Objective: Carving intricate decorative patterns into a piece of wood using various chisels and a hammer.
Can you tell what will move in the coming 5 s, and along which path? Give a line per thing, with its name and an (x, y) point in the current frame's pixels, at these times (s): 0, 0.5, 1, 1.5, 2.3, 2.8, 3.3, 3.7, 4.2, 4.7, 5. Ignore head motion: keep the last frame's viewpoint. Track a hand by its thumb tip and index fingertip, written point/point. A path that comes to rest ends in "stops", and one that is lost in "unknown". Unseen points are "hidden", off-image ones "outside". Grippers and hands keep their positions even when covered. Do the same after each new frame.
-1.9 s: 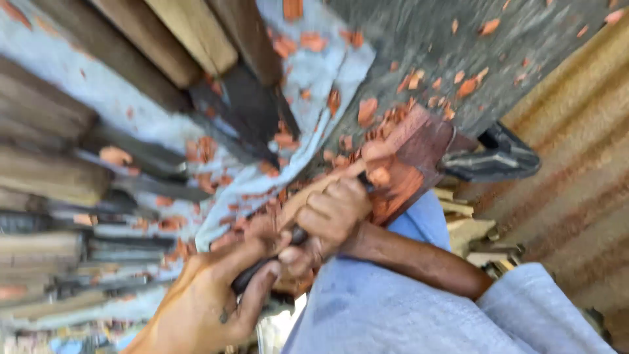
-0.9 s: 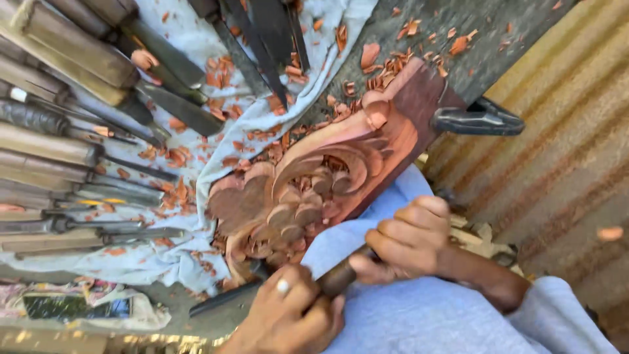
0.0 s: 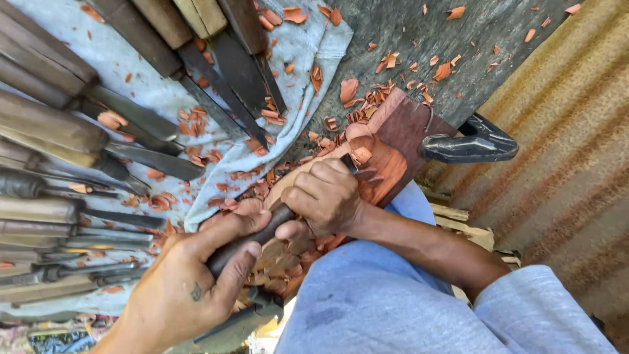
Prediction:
wide gouge chisel with dark brown handle: (283, 212) (300, 217) (306, 259) (221, 298) (176, 350) (304, 323) (337, 310) (371, 291) (375, 272) (375, 266) (375, 266)
left hand: (257, 241)/(263, 212) (279, 250)/(282, 228) (318, 295)/(316, 269) (238, 338)/(221, 319) outside outside/(311, 327) outside/(347, 314) (396, 339)/(372, 304) (401, 320)/(375, 287) (400, 311)/(376, 280) (401, 311)/(377, 280)
right hand: (274, 233)/(296, 195) (276, 219)/(303, 200) (301, 266)/(319, 240) (308, 188)/(302, 172) (337, 203)/(329, 193) (326, 206)/(319, 192) (345, 303)/(322, 278) (383, 302)/(366, 262) (384, 283)/(370, 249) (382, 277)/(369, 245) (381, 278)/(368, 244)

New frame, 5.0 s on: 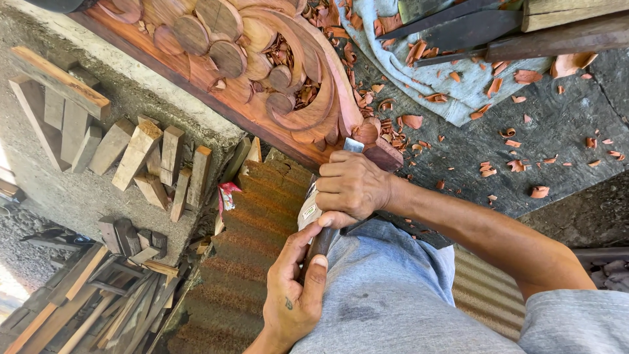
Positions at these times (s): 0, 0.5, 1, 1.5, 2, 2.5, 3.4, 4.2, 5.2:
wide gouge chisel with dark brown handle: (331, 218) (333, 214) (329, 218) (333, 213) (339, 213) (339, 210) (339, 211) (337, 191) (340, 195)
left hand: (320, 258)/(319, 226) (324, 255)/(322, 227) (314, 285)/(303, 276) (315, 269)/(302, 273) (333, 254)/(331, 225) (336, 251)/(332, 218) (326, 247)/(326, 220) (301, 247)/(292, 255) (329, 233)/(330, 209)
right hand: (319, 226)/(338, 203) (321, 210)/(338, 202) (323, 203)/(339, 197) (321, 205)/(341, 199) (328, 229)/(344, 202) (337, 232)/(350, 198) (324, 208)/(345, 193) (326, 178)/(348, 179) (324, 192)/(342, 186)

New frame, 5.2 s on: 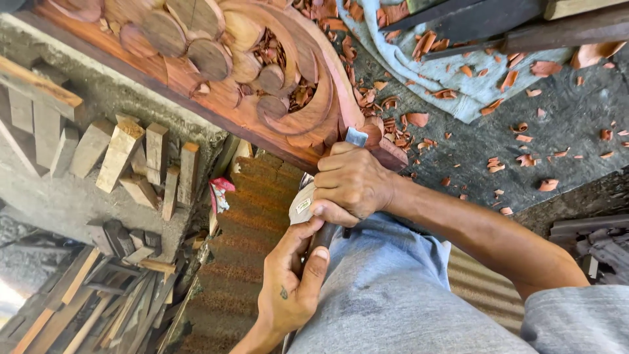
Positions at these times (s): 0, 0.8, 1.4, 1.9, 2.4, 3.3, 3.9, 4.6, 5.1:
wide gouge chisel with dark brown handle: (331, 211) (322, 235) (329, 221) (334, 220) (338, 207) (334, 242) (334, 230) (401, 55) outside
left hand: (322, 253)/(321, 226) (308, 278)/(314, 239) (317, 267)/(318, 231) (325, 263)/(328, 234) (326, 249)/(328, 225) (311, 275)/(318, 241) (317, 287)/(311, 243) (392, 55)/(430, 33) outside
right hand: (314, 210)/(332, 201) (320, 259)/(329, 221) (329, 254)/(336, 212) (320, 226)/(340, 211) (318, 209)/(340, 201) (322, 254)/(346, 228) (344, 280)/(347, 224) (342, 71)/(386, 33) outside

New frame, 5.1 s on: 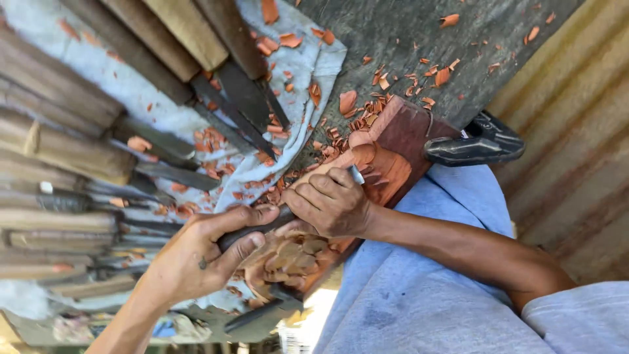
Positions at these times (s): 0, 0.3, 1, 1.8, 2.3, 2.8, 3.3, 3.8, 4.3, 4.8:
wide gouge chisel with dark brown handle: (287, 211) (284, 206) (287, 199) (328, 267) (360, 269) (378, 248) (333, 278) (330, 260) stops
left hand: (257, 241)/(270, 215) (258, 229)/(271, 203) (260, 218)/(274, 196) (213, 247)/(229, 233) (335, 175)/(295, 164) (326, 190)/(293, 185) outside/(354, 256) (389, 304)/(346, 254) (392, 298)/(346, 256) (386, 297)/(346, 255)
right hand: (283, 222)/(284, 190) (274, 218)/(288, 183) (276, 212)/(292, 178) (325, 291)/(324, 257) (381, 288)/(364, 254) (409, 253)/(386, 228) (354, 265)/(356, 228) (341, 245)/(349, 224) stops

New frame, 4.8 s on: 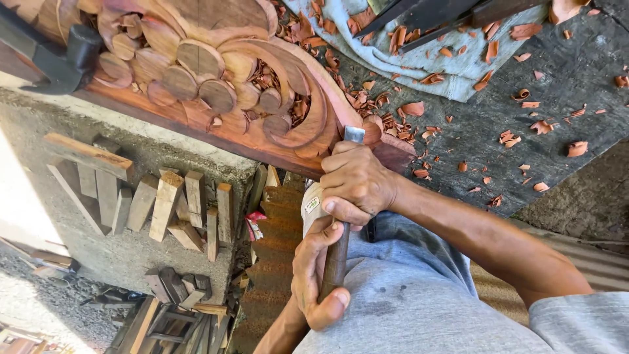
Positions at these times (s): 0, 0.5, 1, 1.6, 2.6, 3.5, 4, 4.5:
wide gouge chisel with dark brown handle: (341, 216) (343, 218) (346, 209) (548, 288) hidden hidden hidden hidden
left hand: (343, 297)/(339, 229) (343, 297)/(341, 230) (330, 275)/(338, 219) (389, 225)/(393, 196) (76, 139)/(58, 113) (56, 51)/(17, 11) (44, 45)/outside (67, 43)/outside
right hand: (326, 208)/(347, 200) (329, 208)/(350, 201) (334, 199)/(353, 198) (594, 217)/(532, 225) outside unknown

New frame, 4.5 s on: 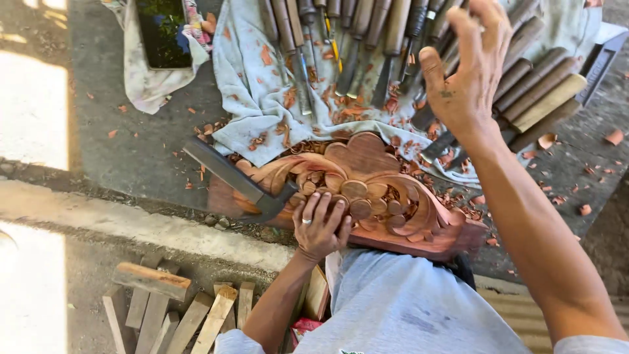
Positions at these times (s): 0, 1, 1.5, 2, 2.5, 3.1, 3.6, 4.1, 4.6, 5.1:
narrow gouge chisel with brown wooden handle: (371, 45) (338, 70) (547, 241) (460, 299) (454, 278) (448, 273) (445, 270) (449, 266) (449, 264) (449, 271)
left hand: (347, 215)/(341, 200) (358, 220)/(349, 207) (353, 236)/(343, 225) (458, 319)/(447, 292) (454, 292)/(450, 282) (451, 286)/(447, 280) (444, 280)/(442, 271) (450, 281)/(447, 279) (449, 279)/(450, 283) (458, 289)/(453, 297)
right hand: (420, 54)/(449, 21) (344, 66)/(364, 31) (549, 254)/(518, 224) (446, 313)/(432, 283) (444, 289)/(427, 274) (441, 283)/(431, 272) (445, 288)/(421, 265) (444, 287)/(433, 271) (446, 281)/(447, 270) (435, 273)/(444, 266)

